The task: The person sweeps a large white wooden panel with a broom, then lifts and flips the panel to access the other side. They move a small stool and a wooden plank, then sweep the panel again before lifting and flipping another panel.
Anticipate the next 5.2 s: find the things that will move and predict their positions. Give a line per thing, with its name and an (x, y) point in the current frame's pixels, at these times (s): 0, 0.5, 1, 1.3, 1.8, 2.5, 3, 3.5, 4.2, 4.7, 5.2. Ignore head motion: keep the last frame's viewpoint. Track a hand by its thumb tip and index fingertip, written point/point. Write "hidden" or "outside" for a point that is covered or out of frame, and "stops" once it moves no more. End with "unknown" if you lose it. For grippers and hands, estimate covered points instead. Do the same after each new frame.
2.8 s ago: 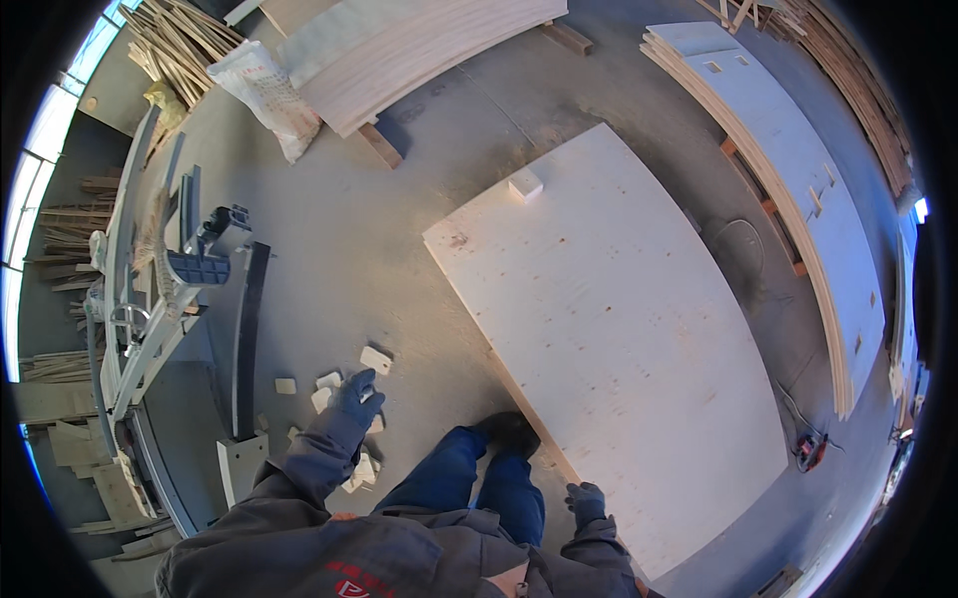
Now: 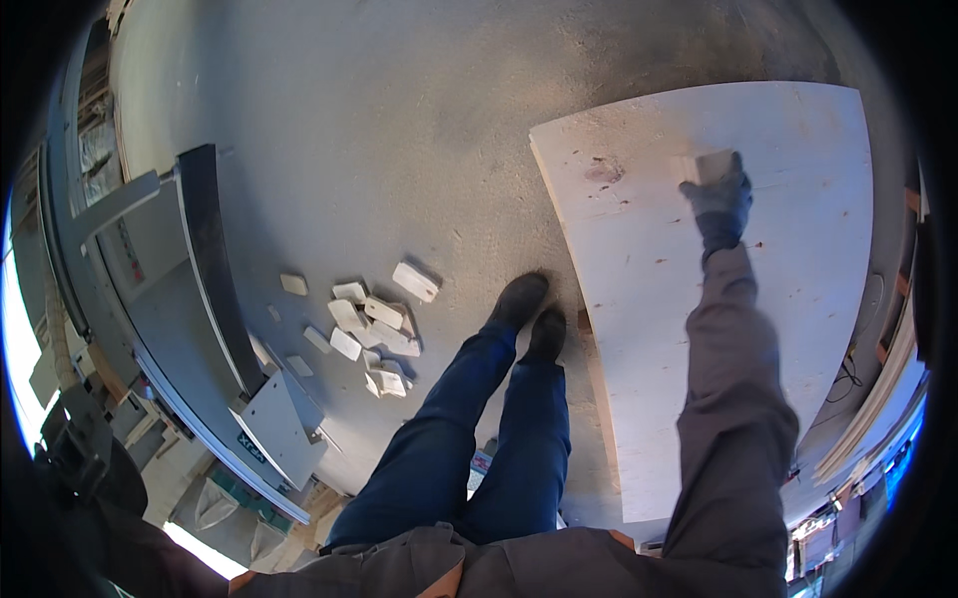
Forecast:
small wooden block: (714, 167) (533, 324) (616, 28) outside stops
right hand: (691, 186)/(737, 156) (517, 342)/(570, 307) (639, 71)/(725, 47) (638, 321)/(675, 297) (625, 455)/(630, 460) (625, 458)/(651, 438) (619, 481)/(643, 467) (602, 510)/(629, 495) (535, 543)/(556, 533) (529, 527)/(533, 528) (576, 553)/(570, 552)

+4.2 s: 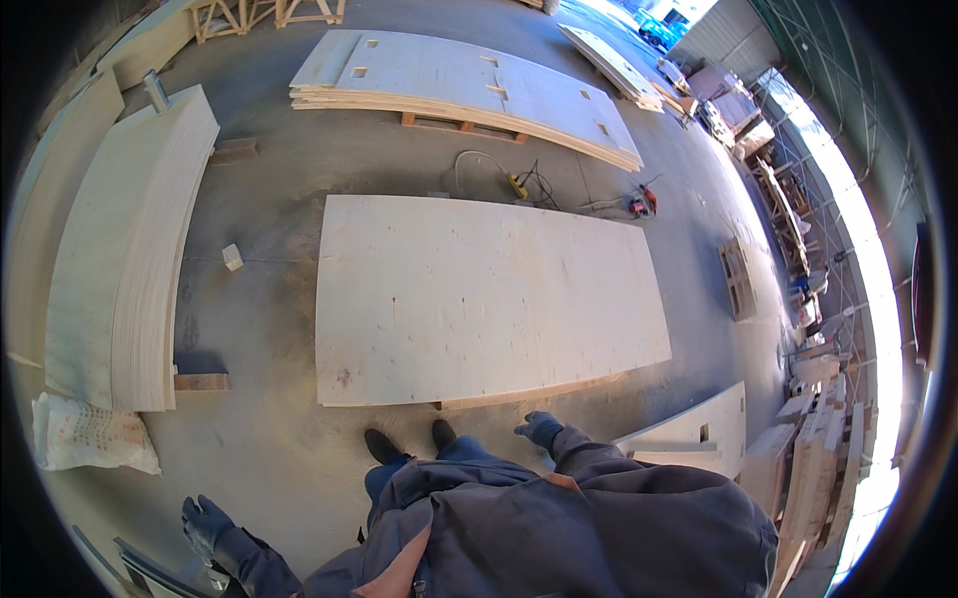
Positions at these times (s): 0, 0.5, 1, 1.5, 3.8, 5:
straw hand broom: outside outside outside hidden (614, 274) (510, 232)
left hand: (198, 498)/(187, 500) (221, 508)/(195, 507) outside unknown
right hand: (513, 432)/(526, 420) (546, 442)/(550, 439) (549, 402)/(554, 407) (523, 470)/(530, 458) (584, 314)/(584, 318) (526, 308)/(534, 298)

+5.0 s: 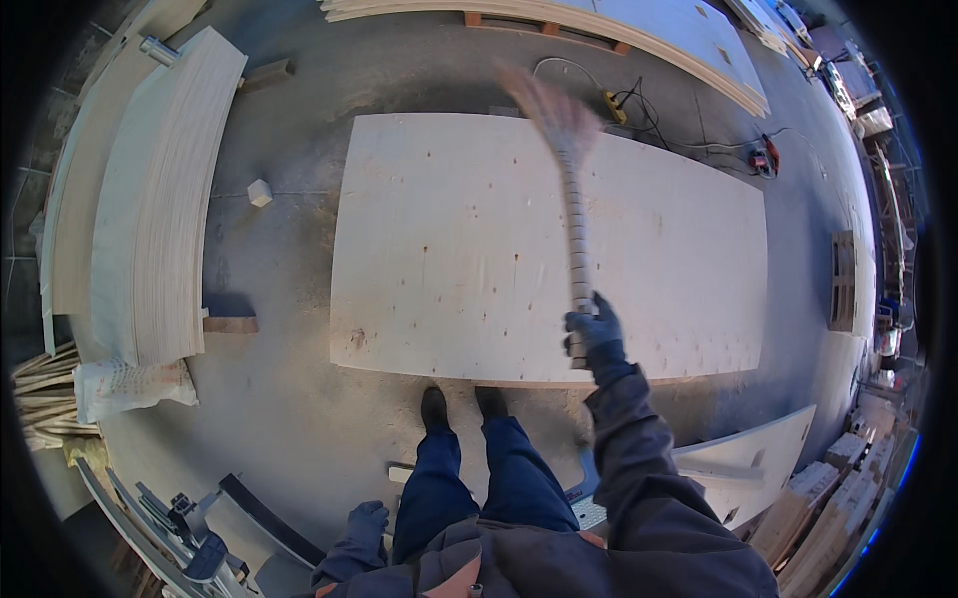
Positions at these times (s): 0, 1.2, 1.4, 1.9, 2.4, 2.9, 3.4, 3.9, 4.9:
straw hand broom: (572, 187) (341, 347) (383, 268) (566, 233) (310, 297) (373, 219) (524, 203) (301, 228) (354, 327)
left hand: (384, 511)/(387, 511) (380, 517)/(383, 514) (380, 524)/(382, 529) (375, 531)/(376, 536) (371, 528)/(374, 534) (370, 524)/(376, 527) (364, 529)/(368, 529) (366, 528)/(369, 531) (391, 528)/(396, 527)
right hand: (569, 319)/(590, 298) (380, 454)/(398, 405) (436, 414)/(453, 364) (525, 272)/(536, 273) (329, 400)/(349, 360) (417, 353)/(439, 305) (487, 244)/(497, 241) (314, 300)/(327, 276) (397, 421)/(404, 378)

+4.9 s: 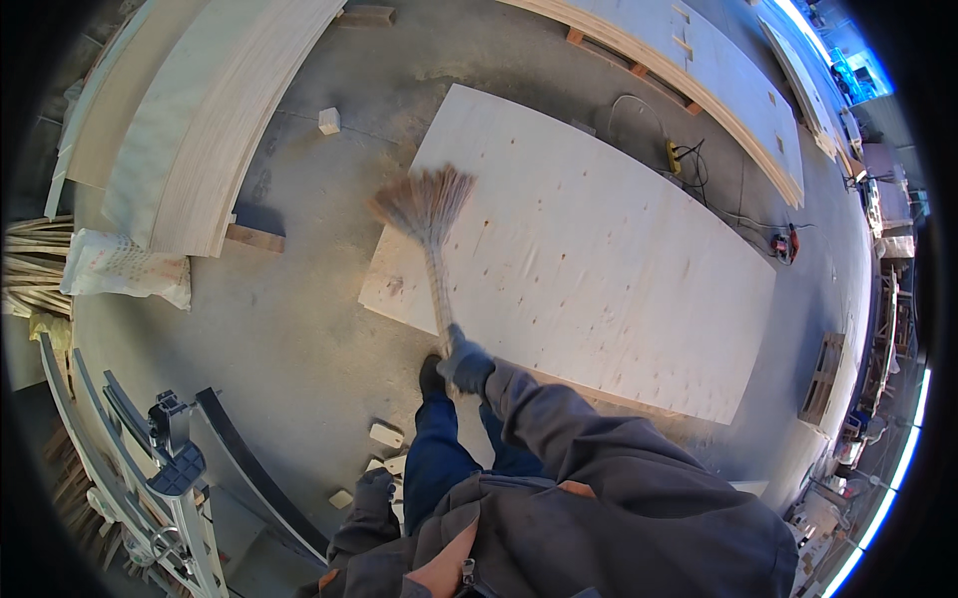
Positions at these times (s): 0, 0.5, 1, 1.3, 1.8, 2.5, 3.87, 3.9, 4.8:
straw hand broom: (434, 262) (427, 397) (637, 297) (681, 314) (604, 428) (651, 473) (643, 419) (643, 409) (370, 476)
left hand: (387, 475)/(392, 475) (402, 477)/(405, 478) (396, 470)/(398, 475) (355, 514)/(356, 514) (370, 487)/(370, 482) (365, 504)/(364, 511) (352, 525)/(350, 525) (348, 530)/(347, 530) (354, 536)/(355, 533)
right hand: (443, 363)/(457, 326) (493, 478)/(479, 431) (629, 400)/(644, 364) (657, 367)/(671, 348) (574, 502)/(597, 482) (606, 555)/(626, 538) (610, 513)/(629, 487) (613, 491)/(629, 471) (408, 540)/(410, 510)

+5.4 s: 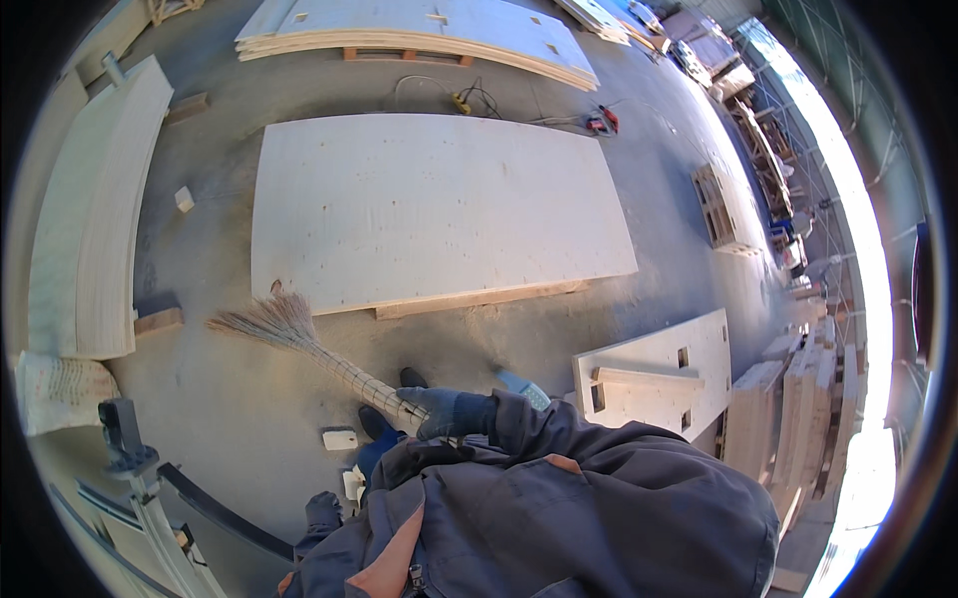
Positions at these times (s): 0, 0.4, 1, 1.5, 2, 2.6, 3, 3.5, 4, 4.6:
straw hand broom: (329, 359) (378, 302) (485, 267) (508, 264) (538, 249) (658, 264) (705, 252) (608, 224) (634, 237) (707, 267)
left hand: (333, 496)/(335, 503) (320, 449)/(320, 455) (375, 348)/(373, 353) (426, 280)/(425, 282) (448, 285)/(449, 287) (541, 281)/(532, 283) (526, 315)/(525, 319) (559, 291)/(559, 295) (621, 350)/(611, 346) (620, 303)/(621, 306)
right hand: (422, 436)/(401, 393) (481, 398)/(474, 385) (544, 358)/(538, 357) (567, 335)/(568, 336) (590, 293)/(590, 295) (705, 289)/(709, 291) (727, 285)/(731, 294) (658, 260)/(660, 266) (672, 265)/(674, 270) (732, 297)/(736, 309)

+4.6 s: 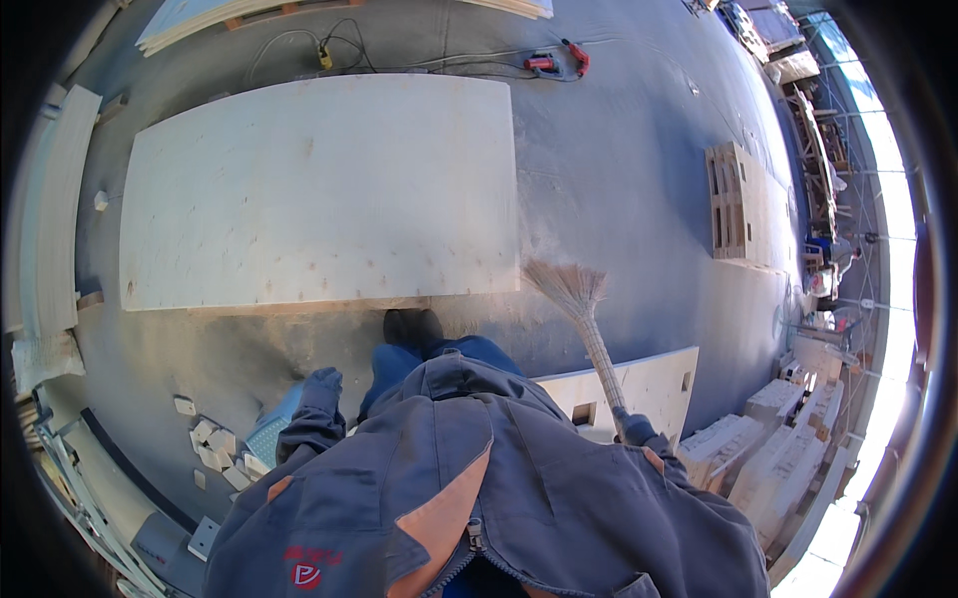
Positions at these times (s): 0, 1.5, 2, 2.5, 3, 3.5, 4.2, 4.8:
straw hand broom: (590, 332) (593, 249) (563, 191) (349, 131) (373, 100) (576, 136) (605, 146) (591, 185)
left hand: (336, 374)/(340, 377) (433, 377)/(431, 374) (456, 410)/(452, 412) (587, 387)/(577, 392) (597, 331)/(586, 339) (539, 356)/(532, 355) (576, 390)/(580, 393) (592, 366)/(596, 369)
right hand: (613, 408)/(617, 428) (645, 309)/(658, 323) (637, 265)/(648, 279) (424, 146)/(445, 147) (435, 115)/(448, 117) (631, 174)/(642, 182) (653, 186)/(664, 196) (656, 222)/(666, 227)

